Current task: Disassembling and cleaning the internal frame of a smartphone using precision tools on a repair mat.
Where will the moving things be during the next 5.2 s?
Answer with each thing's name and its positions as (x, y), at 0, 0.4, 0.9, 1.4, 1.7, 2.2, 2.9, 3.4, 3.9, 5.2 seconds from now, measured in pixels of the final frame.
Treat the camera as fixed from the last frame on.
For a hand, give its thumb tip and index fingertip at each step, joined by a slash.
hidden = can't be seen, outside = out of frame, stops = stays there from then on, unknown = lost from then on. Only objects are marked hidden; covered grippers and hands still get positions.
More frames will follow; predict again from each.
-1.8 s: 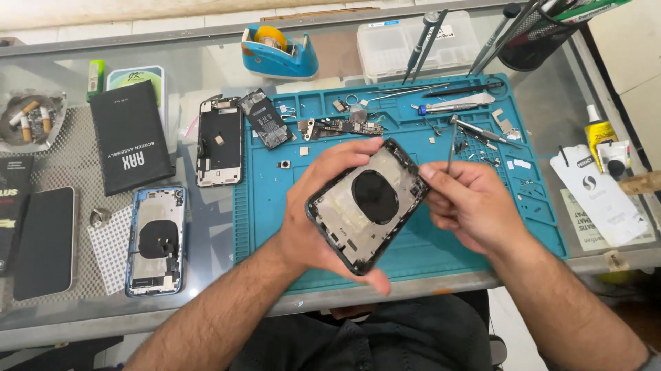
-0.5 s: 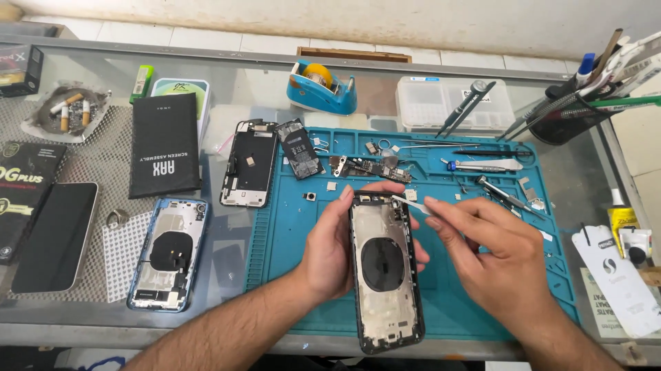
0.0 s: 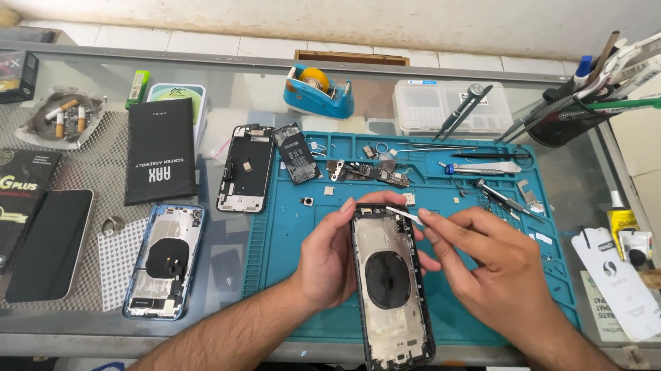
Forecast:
black phone back housing: (389, 284) (382, 288) (378, 288) (390, 295) (394, 296) (397, 297) (398, 300) (400, 301) (400, 304) (392, 302)
flat metal pry tool: (415, 218) (418, 228) (422, 222) (478, 193) (510, 229) (488, 252) (477, 261) (468, 273) (485, 240) (484, 234)
left hand: (353, 203)/(406, 202) (354, 206)/(405, 212) (351, 208)/(411, 208) (356, 201)/(420, 219) (359, 201)/(425, 224) (365, 204)/(425, 229) (371, 206)/(432, 249) (375, 208)/(426, 247) (380, 211)/(434, 250) (381, 209)/(430, 252)
right hand: (435, 237)/(420, 214) (437, 244)/(420, 221) (437, 235)/(427, 218) (491, 228)/(483, 202) (490, 244)/(502, 204) (469, 248)/(455, 233) (456, 251)/(446, 240) (446, 264)/(434, 249) (464, 230)/(445, 229) (465, 226)/(447, 227)

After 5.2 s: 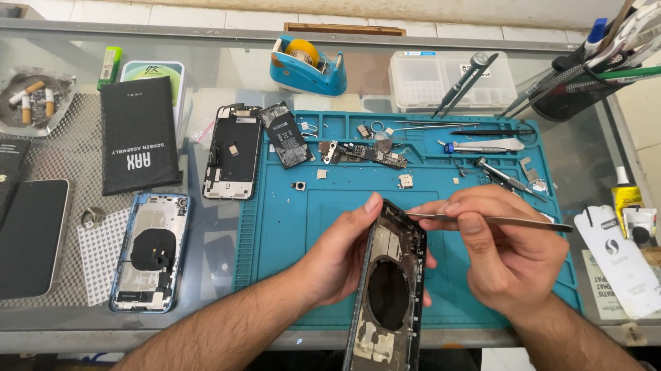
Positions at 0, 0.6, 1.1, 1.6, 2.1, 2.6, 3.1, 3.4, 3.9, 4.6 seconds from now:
black phone back housing: (388, 294) (381, 291) (371, 280) (370, 276) (374, 286) (377, 287) (367, 283) stops
flat metal pry tool: (487, 221) (483, 200) (483, 190) (483, 186) (482, 185) (484, 191) (480, 242) (470, 245) (460, 235) (452, 217)
small black flex cable: hidden hidden hidden hidden (409, 208) (406, 206) (389, 190) (383, 183) (392, 186) hidden
left hand: (376, 195)/(429, 239) (381, 199)/(425, 243) (381, 195)/(425, 243) (376, 185)/(431, 216) (386, 196)/(426, 215) (402, 215)/(422, 215) (386, 205)/(424, 209) (382, 201)/(423, 209) (385, 203)/(420, 213) (369, 194)/(423, 208)
right hand: (467, 213)/(447, 213) (467, 198)/(446, 206) (470, 191)/(451, 195) (467, 187)/(449, 189) (471, 186)/(450, 187) (472, 193)/(447, 191) (441, 243)/(438, 228) (429, 240)/(424, 226) (422, 233)/(413, 219) (435, 225)/(433, 213)

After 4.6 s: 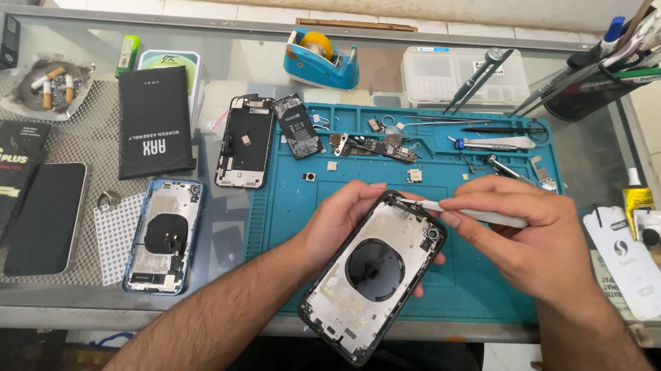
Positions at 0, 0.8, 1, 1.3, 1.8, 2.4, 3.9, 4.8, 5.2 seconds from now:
black phone back housing: (372, 275) (375, 272) (374, 272) (374, 271) (371, 270) (366, 261) (349, 256) stops
flat metal pry tool: (463, 211) (447, 204) (442, 202) (441, 202) (450, 204) (477, 180) (473, 226) (463, 231) (463, 233)
left hand: (381, 186)/(434, 202) (382, 186)/(421, 200) (382, 186)/(419, 200) (381, 186)/(416, 200) (378, 184)/(410, 201) (384, 194)/(436, 221) (398, 208)/(421, 255) stops
right hand: (445, 218)/(443, 207) (437, 208)/(430, 195) (439, 208)/(430, 193) (438, 208)/(430, 193) (434, 208)/(434, 199) (495, 193)/(481, 184) (438, 221)/(429, 216) (429, 225)/(419, 217) (428, 228)/(419, 219)

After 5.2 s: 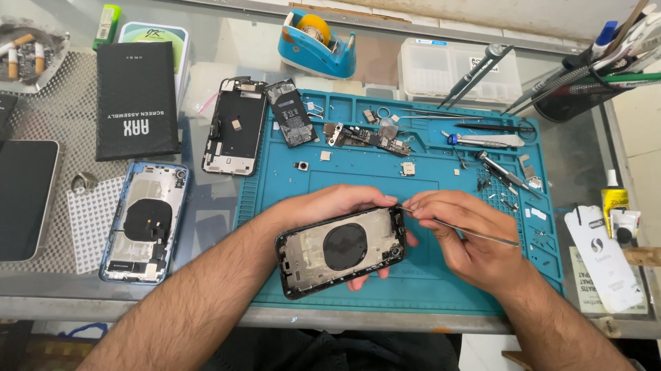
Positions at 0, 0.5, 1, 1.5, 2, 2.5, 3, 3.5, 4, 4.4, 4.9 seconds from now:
black phone back housing: (342, 248) (342, 248) (343, 248) (342, 248) (341, 247) (338, 249) (338, 248) (338, 248) (340, 249) (342, 248) (361, 235)
flat metal pry tool: (460, 227) (462, 227) (455, 240) (448, 247) (458, 231) (461, 227) (464, 226) (458, 234) (447, 242) (468, 225) (484, 192)
small black flex cable: hidden hidden hidden hidden hidden hidden hidden (387, 223) (376, 228) (371, 225) (375, 201)
left hand: (395, 202)/(414, 251) (395, 200)/(414, 250) (395, 201)/(411, 250) (395, 200)/(411, 250) (393, 201)/(416, 248) (392, 203)/(413, 252) (391, 202)/(415, 252) (392, 202)/(414, 253) (394, 204)/(413, 253) (392, 202)/(415, 250) (378, 168)/(418, 191)
right hand: (425, 221)/(416, 212) (424, 221)/(419, 209) (423, 225)/(417, 217) (421, 231)/(416, 221) (429, 227)/(419, 218) (428, 227)/(419, 217) (424, 224)/(420, 215) (426, 228)/(420, 221) (425, 230)/(411, 224) (432, 220)/(427, 210) (455, 199)/(438, 197)

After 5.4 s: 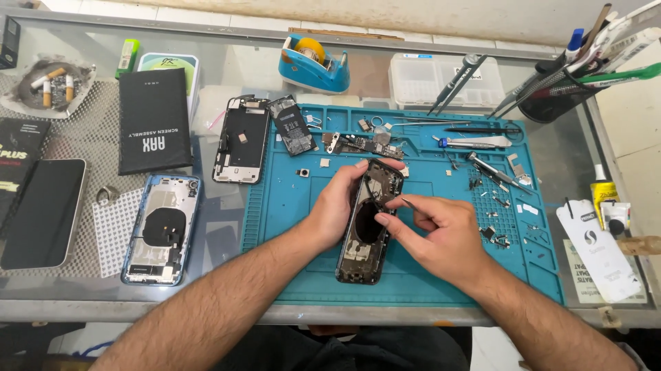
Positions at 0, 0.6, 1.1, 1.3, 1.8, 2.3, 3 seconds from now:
black phone back housing: (369, 222) (370, 222) (369, 225) (369, 224) (375, 226) (369, 219) (285, 259)
flat metal pry tool: (417, 208) (421, 205) (436, 198) (444, 194) (461, 185) (467, 189) (440, 198)
small black flex cable: (374, 198) (387, 198) (405, 188) (409, 182) (419, 167) (425, 169) (403, 187)
left hand: (362, 167)/(394, 160) (366, 169)/(402, 165) (367, 168)/(406, 167) (366, 168)/(405, 166) (381, 169)/(386, 174) (358, 179)/(366, 175) (269, 219)/(284, 210)
right hand: (385, 217)/(390, 205) (391, 211)/(393, 205) (414, 191)/(417, 187) (422, 187)/(423, 184) (439, 175)/(442, 173) (438, 177)/(441, 173) (419, 192)/(421, 190)

